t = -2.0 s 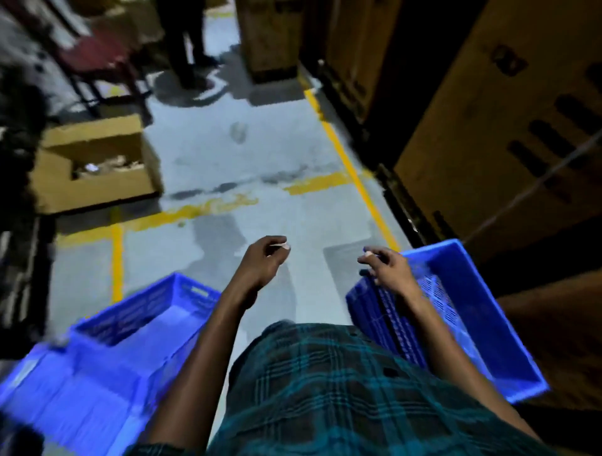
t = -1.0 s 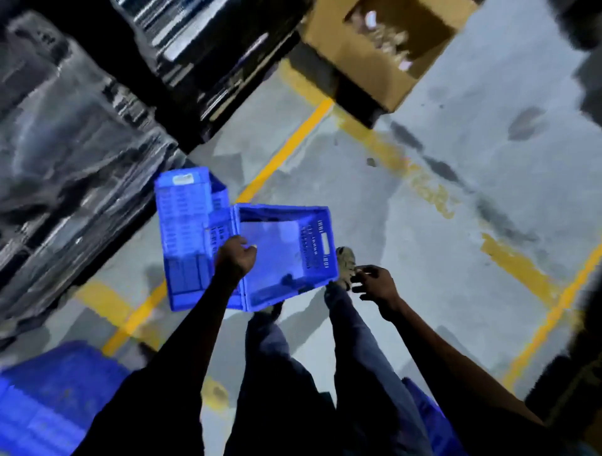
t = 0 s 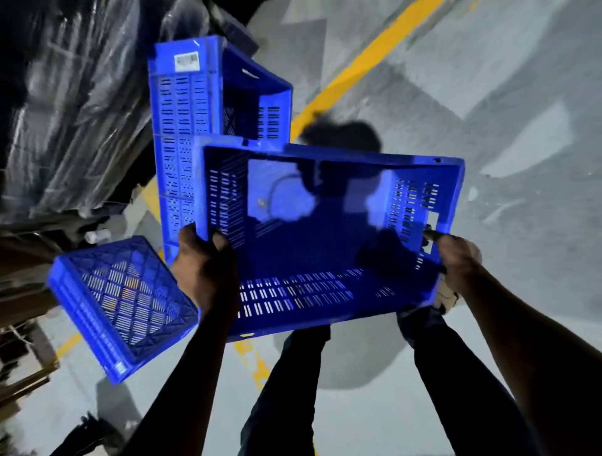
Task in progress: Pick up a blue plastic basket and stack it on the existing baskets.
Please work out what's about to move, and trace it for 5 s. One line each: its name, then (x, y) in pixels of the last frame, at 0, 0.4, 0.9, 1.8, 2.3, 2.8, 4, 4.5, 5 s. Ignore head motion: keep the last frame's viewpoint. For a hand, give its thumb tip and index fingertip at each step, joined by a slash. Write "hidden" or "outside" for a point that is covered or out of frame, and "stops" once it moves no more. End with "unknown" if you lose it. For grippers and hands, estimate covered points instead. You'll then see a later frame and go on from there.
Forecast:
blue plastic basket with solid bottom: (322, 235) (346, 248) (266, 445) hidden hidden hidden outside outside outside
left hand: (212, 234)/(195, 233) (198, 230)/(187, 222) outside unknown
right hand: (425, 234)/(428, 241) (503, 276)/(493, 276) outside unknown

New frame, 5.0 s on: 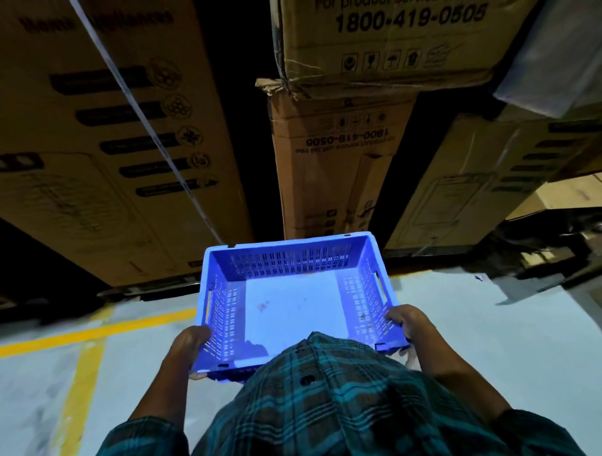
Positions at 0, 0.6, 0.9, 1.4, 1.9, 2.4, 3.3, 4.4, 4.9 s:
blue plastic basket with solid bottom: (298, 303) (289, 289) (288, 296) (297, 293) (297, 296) (284, 299) (284, 299) hidden hidden
left hand: (211, 336)/(208, 342) (209, 329)/(211, 334) (201, 342)/(198, 339) (211, 350)/(208, 336) (214, 349)/(208, 346) (254, 356)/(226, 337) (288, 439)/(277, 402) outside outside
right hand: (383, 325)/(385, 337) (384, 312)/(381, 300) (374, 311)/(382, 314) (396, 325)/(405, 314) (390, 331)/(405, 318) (372, 377)/(383, 370) outside outside outside

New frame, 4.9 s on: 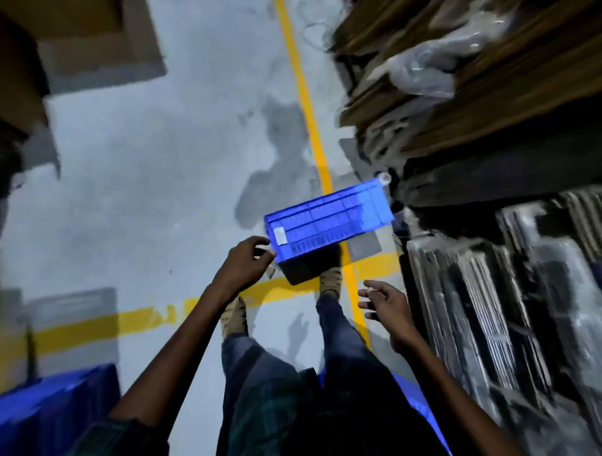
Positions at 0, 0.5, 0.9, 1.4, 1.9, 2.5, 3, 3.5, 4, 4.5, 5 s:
blue plastic basket with lattice bottom: (329, 221) (329, 221) (334, 233) (337, 253) (319, 274) (320, 276) (317, 280) (291, 290) (193, 348) outside outside
left hand: (275, 252)/(272, 245) (309, 215)/(295, 198) (314, 240)/(304, 218) (319, 278)/(312, 272) (291, 313)/(292, 301) (283, 278)/(268, 259) (269, 280)/(249, 277) (217, 314)/(202, 313) (43, 455)/outside outside outside
right hand: (369, 295)/(363, 288) (347, 208)/(352, 189) (342, 226)/(344, 201) (361, 267)/(365, 257) (324, 313)/(331, 309) (358, 277)/(377, 277) (366, 279)/(378, 284) (365, 276)/(375, 272) (313, 279)/(320, 276) (226, 297)/(235, 281) (123, 348)/(129, 326)

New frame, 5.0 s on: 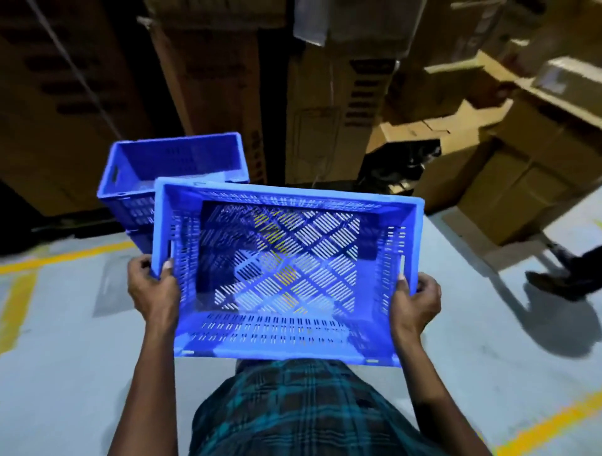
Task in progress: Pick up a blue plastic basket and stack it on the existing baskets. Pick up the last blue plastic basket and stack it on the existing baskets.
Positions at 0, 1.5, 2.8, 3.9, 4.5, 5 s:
blue plastic basket with lattice bottom: (287, 273) (164, 129) (154, 125) (148, 131) stops
left hand: (168, 262)/(157, 261) (63, 118)/(59, 122) (78, 114)/(73, 114) (141, 148)/(150, 122) (184, 182)/(205, 163) (225, 296)/(263, 293)
right hand: (404, 279)/(411, 279) (237, 105)/(243, 116) (221, 122)/(237, 107) (184, 141)/(198, 127) (215, 204)/(235, 192) (222, 387)/(246, 402)

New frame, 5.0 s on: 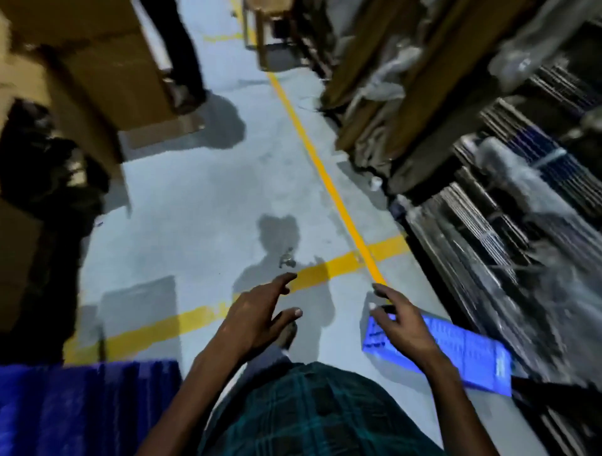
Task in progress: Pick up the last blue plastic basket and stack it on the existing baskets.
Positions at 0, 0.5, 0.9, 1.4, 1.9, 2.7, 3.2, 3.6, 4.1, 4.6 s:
blue plastic basket with lattice bottom: (447, 350) (447, 350) (447, 350) (447, 350) (450, 347) (418, 324) (401, 311) (437, 343) (402, 384) outside
left hand: (301, 306)/(296, 266) (387, 265)/(393, 255) (447, 281)/(446, 271) (432, 339)/(431, 330) (415, 354)/(418, 340) (372, 326)/(383, 299) (328, 364)/(327, 341) (402, 377)/(383, 367) (480, 451)/outside outside
right hand: (367, 304)/(372, 284) (478, 356)/(476, 362) (499, 383)/(493, 377) (449, 367)/(454, 369) (439, 360)/(434, 362) (420, 341)/(422, 344) (436, 330)/(443, 332) (479, 309)/(477, 305) (458, 282)/(441, 303) (345, 315)/(349, 316)

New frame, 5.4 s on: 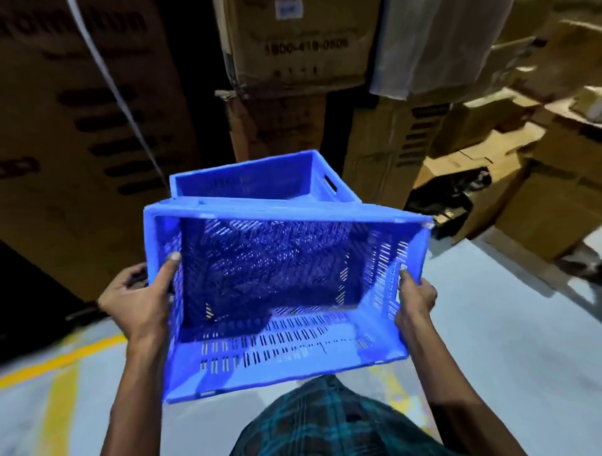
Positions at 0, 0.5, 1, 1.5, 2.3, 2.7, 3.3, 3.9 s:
blue plastic basket with lattice bottom: (287, 291) (327, 259) (292, 193) (270, 179) (259, 163) (261, 167) (261, 161) (262, 157)
left hand: (169, 250)/(161, 266) (210, 260)/(205, 276) (157, 161)/(153, 176) (156, 136)/(153, 154) (157, 120)/(148, 129) (170, 127)/(155, 139) (155, 125)/(153, 137) (204, 146)/(179, 143)
right hand: (401, 271)/(400, 281) (413, 201)/(414, 210) (377, 136)/(382, 139) (342, 122)/(351, 131) (336, 113)/(339, 115) (337, 114)/(342, 115) (332, 106)/(339, 110) (318, 133)/(332, 128)

